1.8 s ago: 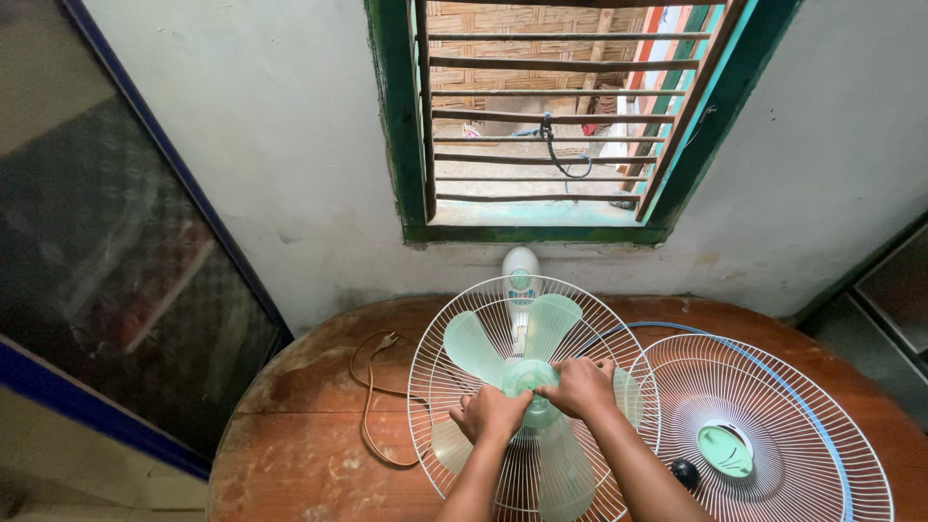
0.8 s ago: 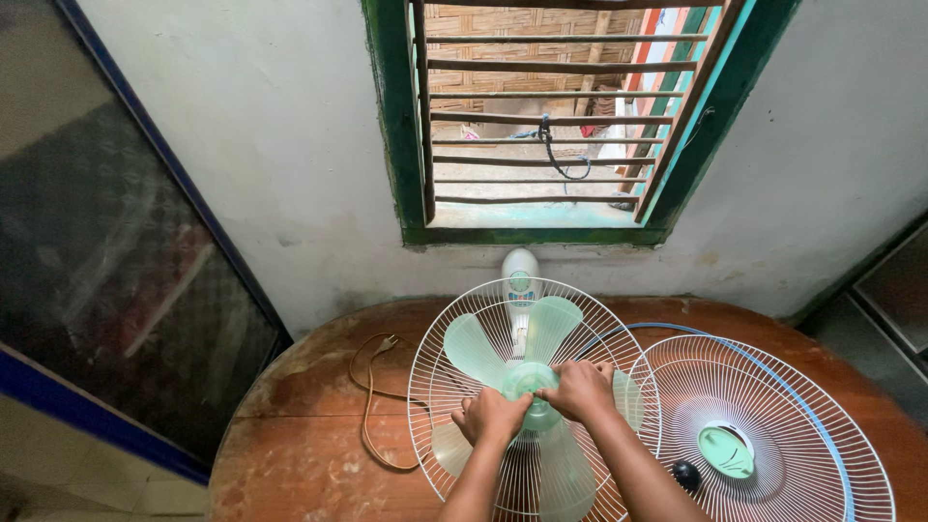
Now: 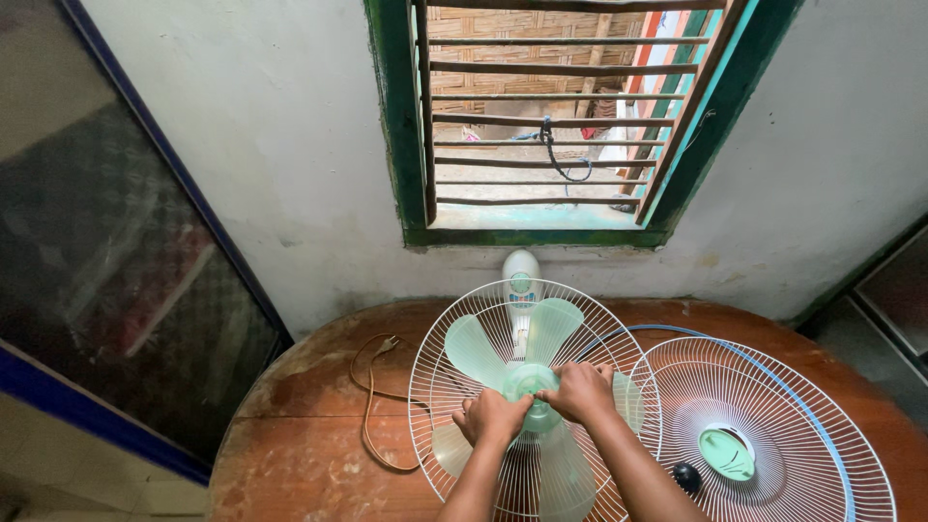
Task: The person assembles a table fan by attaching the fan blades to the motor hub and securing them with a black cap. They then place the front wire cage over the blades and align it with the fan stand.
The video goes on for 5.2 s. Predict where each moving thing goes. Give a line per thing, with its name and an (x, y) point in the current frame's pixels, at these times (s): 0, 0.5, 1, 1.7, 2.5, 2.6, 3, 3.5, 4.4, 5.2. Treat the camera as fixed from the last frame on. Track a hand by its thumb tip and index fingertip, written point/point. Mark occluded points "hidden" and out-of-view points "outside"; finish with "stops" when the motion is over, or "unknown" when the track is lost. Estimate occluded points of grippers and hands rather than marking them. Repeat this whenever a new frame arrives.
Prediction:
left hand: (532, 399)/(501, 407) (531, 400)/(502, 410) (531, 399)/(501, 408) (532, 400)/(500, 408) (532, 398)/(501, 403) (540, 411)/(497, 397) (536, 424)/(499, 397) (522, 418)/(500, 372) (529, 398)/(508, 413) (530, 401)/(511, 416)
right hand: (535, 396)/(550, 379) (536, 397)/(551, 376) (535, 397)/(553, 377) (535, 398)/(553, 376) (534, 396)/(550, 381) (536, 394)/(550, 380) (542, 381)/(542, 347) (540, 389)/(543, 358) (539, 392)/(549, 371) (538, 392)/(550, 372)

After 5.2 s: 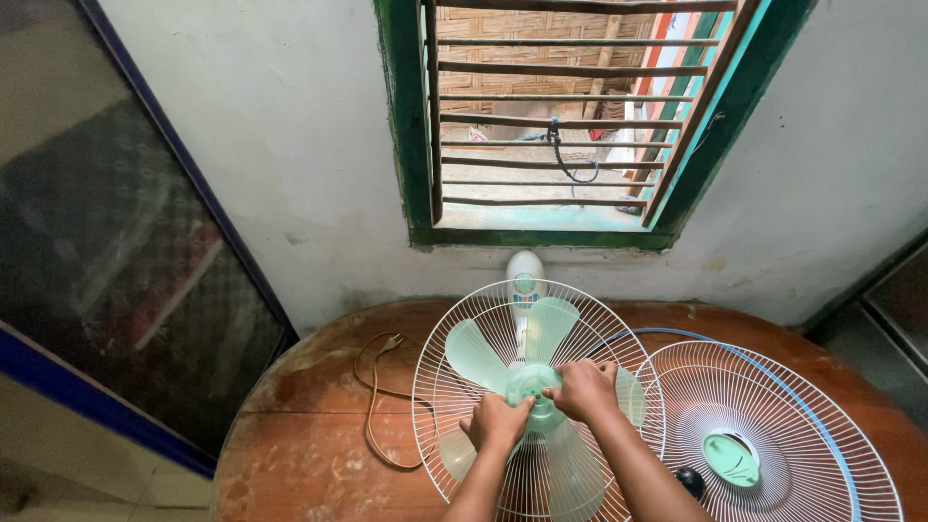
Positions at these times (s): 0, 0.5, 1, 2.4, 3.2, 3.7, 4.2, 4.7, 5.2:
left hand: (534, 401)/(515, 417) (534, 400)/(513, 415) (533, 401)/(512, 416) (524, 419)/(516, 410) (531, 414)/(510, 424) (539, 406)/(509, 405) (531, 408)/(517, 395) (530, 409)/(528, 392) (531, 409)/(529, 400)

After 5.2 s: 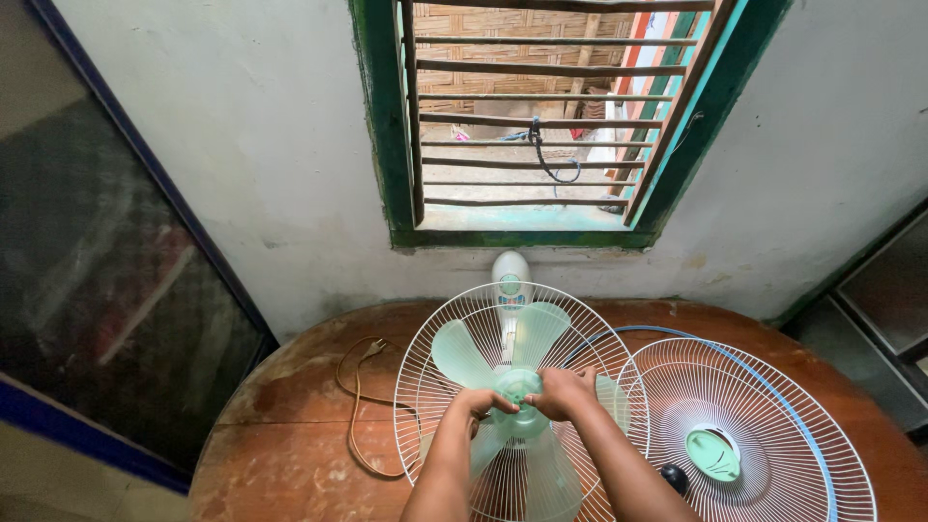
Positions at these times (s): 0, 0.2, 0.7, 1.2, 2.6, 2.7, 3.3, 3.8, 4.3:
left hand: (516, 411)/(515, 401) (515, 410)/(513, 405) (516, 410)/(512, 407) (515, 410)/(510, 395) (513, 411)/(513, 398) (514, 409)/(514, 392) (518, 408)/(503, 400) (529, 395)/(496, 404) (532, 397)/(496, 409)

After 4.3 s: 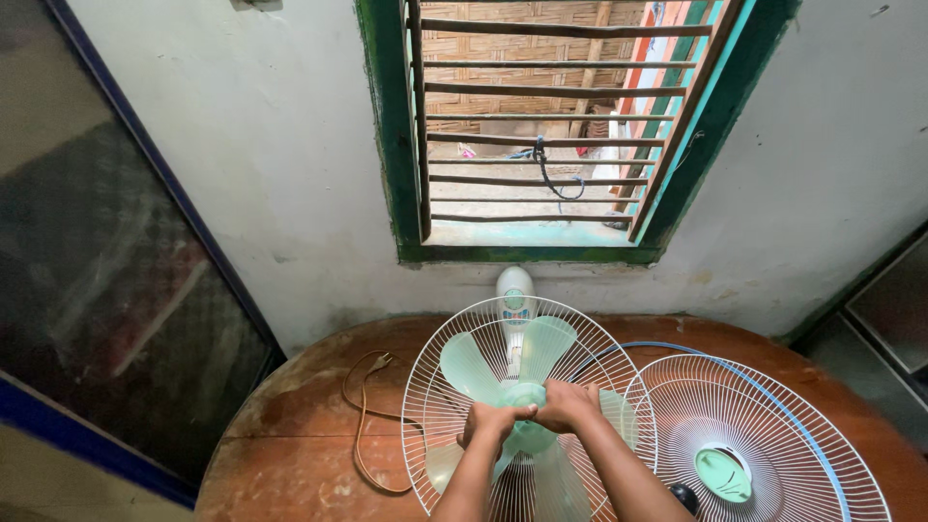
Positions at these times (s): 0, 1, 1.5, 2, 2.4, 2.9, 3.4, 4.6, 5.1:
left hand: (536, 411)/(500, 422) (515, 436)/(514, 401) (504, 441)/(515, 414) (512, 437)/(518, 415) (514, 437)/(516, 415) (513, 440)/(514, 412) (513, 448)/(520, 425) (504, 460)/(495, 423) (512, 428)/(504, 412)
right hand: (527, 412)/(548, 399) (534, 415)/(553, 391) (533, 418)/(548, 394) (531, 419)/(524, 366) (523, 452)/(526, 366) (519, 461)/(531, 367) (524, 465)/(530, 369) (522, 460)/(536, 369) (518, 454)/(533, 366)

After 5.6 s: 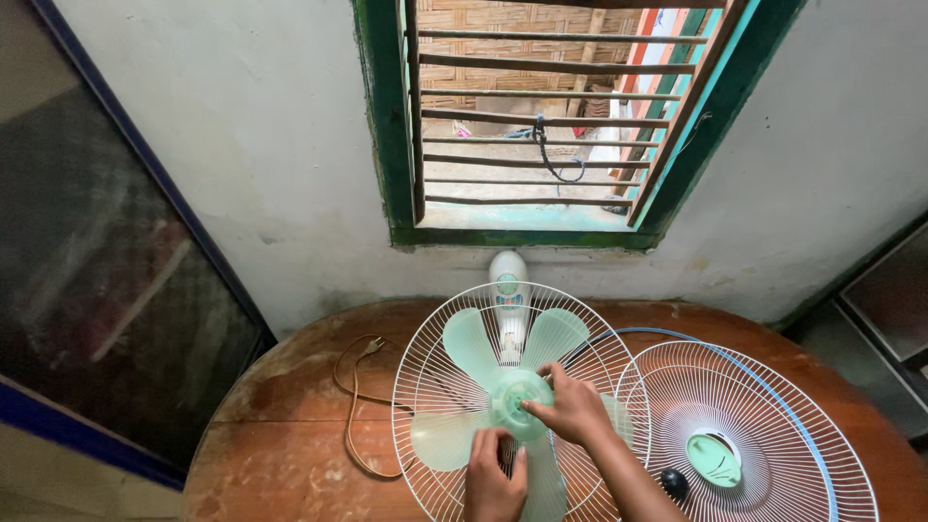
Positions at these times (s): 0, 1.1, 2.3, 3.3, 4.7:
left hand: (523, 451)/(511, 438) (523, 399)/(494, 414) stops
right hand: (522, 407)/(542, 376) (524, 402)/(551, 411) (531, 392)/(533, 362) stops

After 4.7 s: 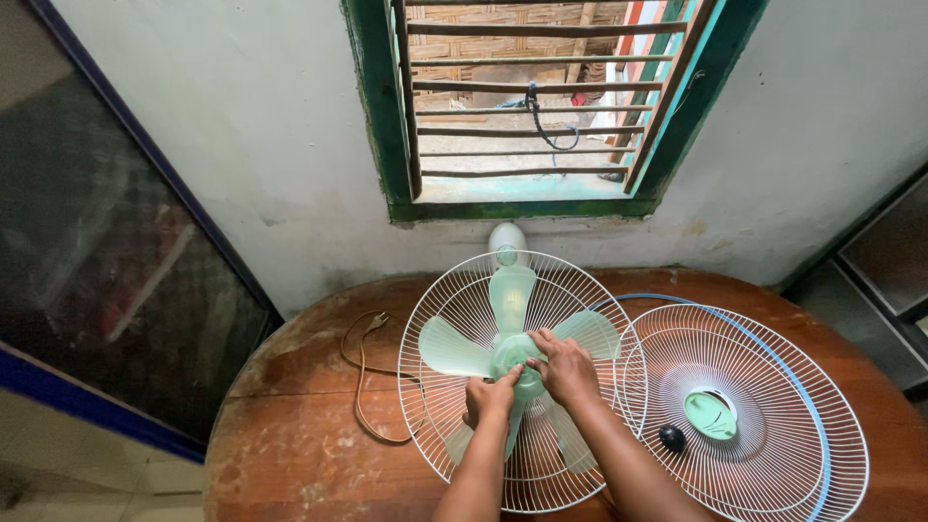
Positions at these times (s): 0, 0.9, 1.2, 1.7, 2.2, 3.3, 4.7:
left hand: (522, 367)/(495, 378) (522, 370)/(498, 382) (522, 370)/(499, 383) (517, 371)/(504, 381) (511, 375)/(505, 379) (513, 372)/(502, 380) (505, 389)/(498, 381)
right hand: (529, 362)/(530, 333) (528, 363)/(530, 334) (528, 364)/(530, 334) (525, 364)/(528, 335) (526, 370)/(522, 352) (522, 369)/(522, 361) (526, 365)/(525, 333)

